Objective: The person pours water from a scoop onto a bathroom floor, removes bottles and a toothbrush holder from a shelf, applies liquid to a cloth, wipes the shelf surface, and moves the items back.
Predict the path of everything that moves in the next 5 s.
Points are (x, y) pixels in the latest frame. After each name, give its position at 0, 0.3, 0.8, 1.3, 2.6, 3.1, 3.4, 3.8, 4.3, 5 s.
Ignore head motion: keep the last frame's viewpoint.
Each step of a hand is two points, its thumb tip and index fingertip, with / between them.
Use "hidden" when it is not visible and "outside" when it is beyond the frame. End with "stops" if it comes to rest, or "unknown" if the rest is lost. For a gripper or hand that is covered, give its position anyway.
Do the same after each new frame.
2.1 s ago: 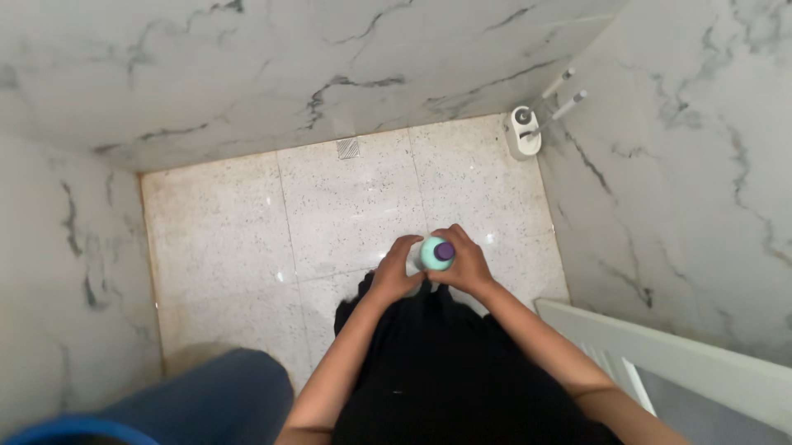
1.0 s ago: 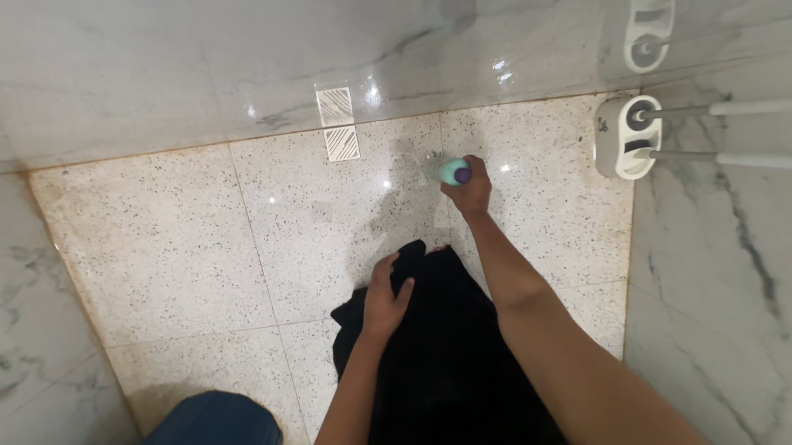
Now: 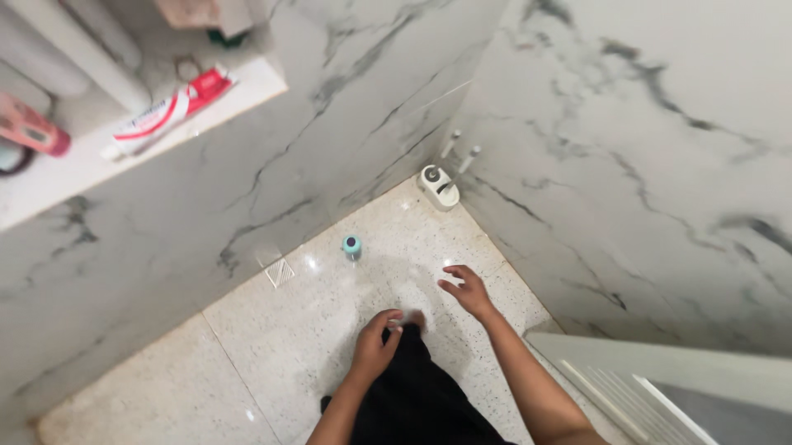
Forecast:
white bathroom door: (668, 393) (668, 393) outside outside outside outside stops
left hand: (400, 328)/(399, 312) (465, 357)/(469, 345) (777, 413)/(785, 395) outside outside outside outside/(767, 438) (553, 419)/(569, 372) (314, 423)/(288, 383) (163, 320)/(125, 291)
right hand: (440, 285)/(445, 273) (553, 319)/(562, 298) (740, 380)/(750, 365) outside outside unknown

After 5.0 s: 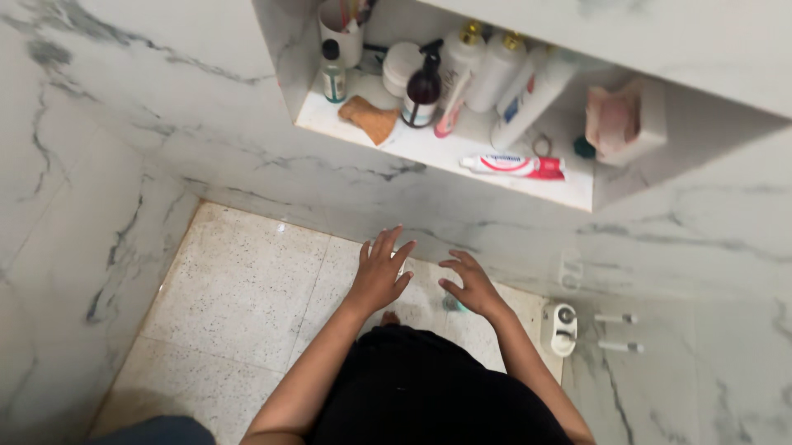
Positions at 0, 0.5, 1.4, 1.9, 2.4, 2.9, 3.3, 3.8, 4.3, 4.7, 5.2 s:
left hand: (410, 275)/(412, 243) (380, 249)/(379, 221) (336, 268)/(324, 238) (272, 331)/(259, 304) outside outside outside outside outside outside outside
right hand: (441, 285)/(441, 266) (369, 156)/(365, 124) (368, 166)/(371, 128) (290, 276)/(283, 256) outside outside outside outside outside outside outside

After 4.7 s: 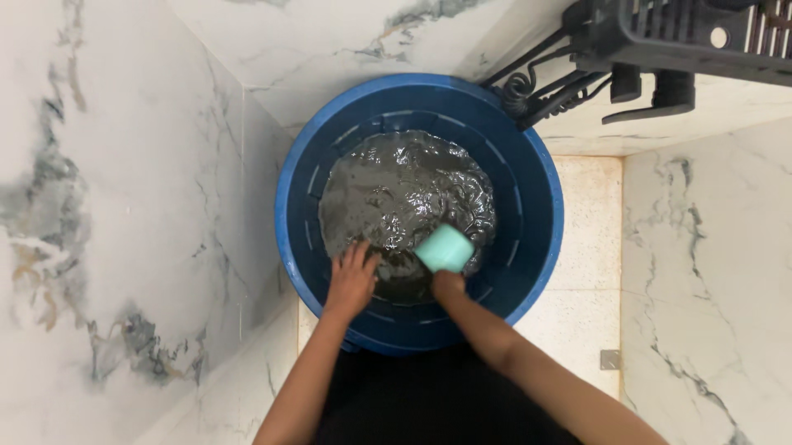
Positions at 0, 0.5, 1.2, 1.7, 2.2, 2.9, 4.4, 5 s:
mint green water scoop: (444, 250) (434, 243) (744, 407) outside outside outside outside outside
left hand: (375, 279)/(377, 254) (387, 257)/(377, 242) (626, 372)/(621, 382) outside outside outside outside outside
right hand: (440, 276)/(444, 277) (447, 294)/(449, 291) outside/(709, 442) outside outside outside outside outside

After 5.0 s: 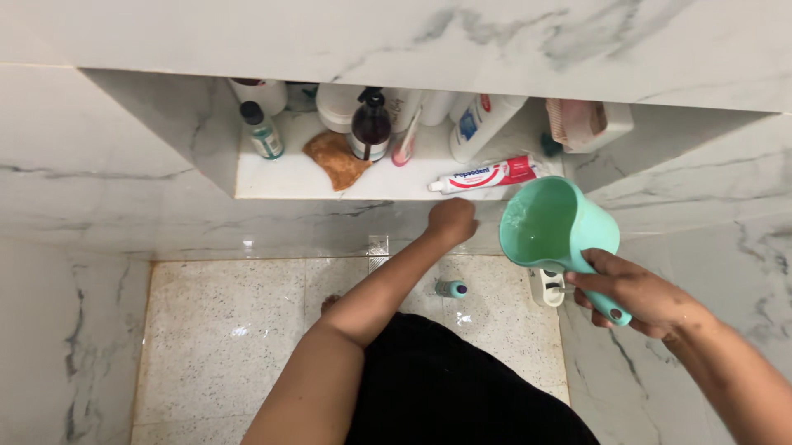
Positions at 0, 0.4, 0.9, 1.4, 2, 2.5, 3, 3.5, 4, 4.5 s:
mint green water scoop: (557, 229) (494, 199) (471, 247) (256, 328) outside outside outside (441, 304) (606, 161) (412, 249)
left hand: (475, 224)/(466, 220) (422, 220)/(417, 220) (391, 232)/(385, 235) (264, 314)/(258, 319) outside unknown
right hand: (568, 274)/(563, 276) (524, 241)/(518, 246) (545, 308)/(526, 298) (330, 362)/(323, 353) outside outside outside (405, 368)/(416, 350) (501, 243)/(530, 229) (442, 328)/(439, 305)

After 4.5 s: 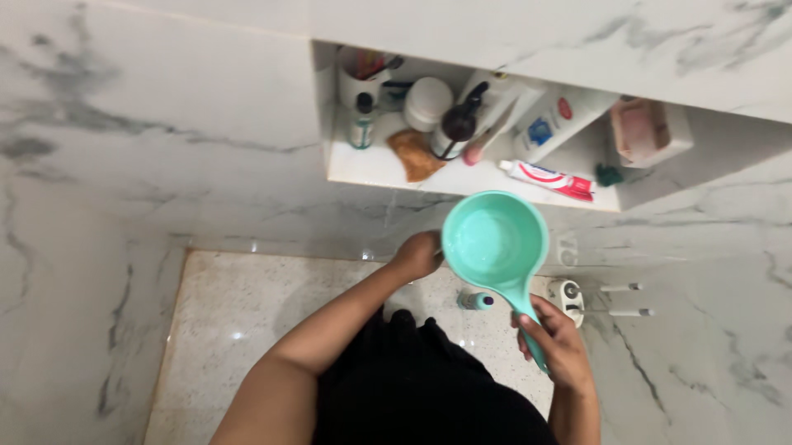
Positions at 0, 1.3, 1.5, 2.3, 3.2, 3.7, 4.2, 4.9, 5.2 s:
mint green water scoop: (495, 242) outside outside hidden hidden hidden hidden hidden hidden
white body wash bottle with blue and red label: (554, 124) (554, 124) (554, 124) (554, 124) (552, 132) (570, 142) (631, 215) (599, 320) (541, 332)
left hand: (445, 251)/(451, 241) outside outside (320, 320)/(310, 299) (447, 225)/(446, 210) (444, 225)/(454, 212) (336, 292)/(320, 294) (392, 372)/(384, 373) (475, 328)/(471, 327)
right hand: (526, 315)/(518, 296) outside outside (502, 217)/(525, 202) (589, 99)/(609, 86) (614, 102)/(626, 102) (718, 232)/(740, 247) (632, 319)/(664, 326) (567, 330)/(591, 329)

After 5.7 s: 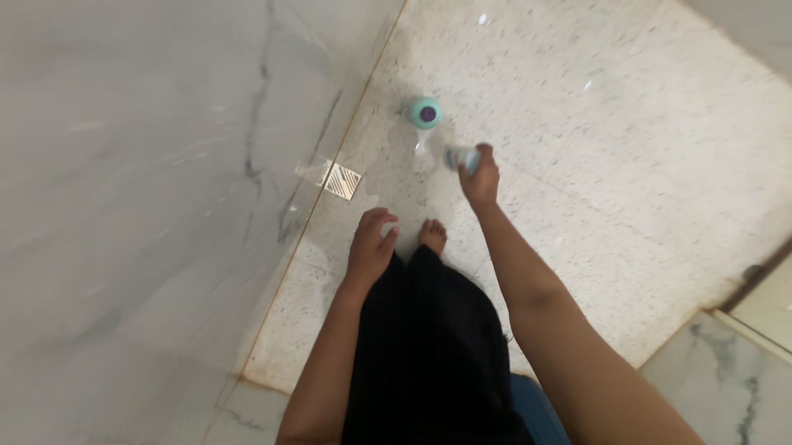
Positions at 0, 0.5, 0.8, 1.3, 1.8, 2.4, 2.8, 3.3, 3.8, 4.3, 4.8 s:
white body wash bottle with blue and red label: (463, 158) (442, 145) stops
left hand: (396, 229)/(395, 219) (373, 237)/(371, 222) (368, 297)/(365, 267) outside unknown
right hand: (460, 163)/(478, 145) (441, 156)/(458, 128) (447, 154)/(463, 128) unknown

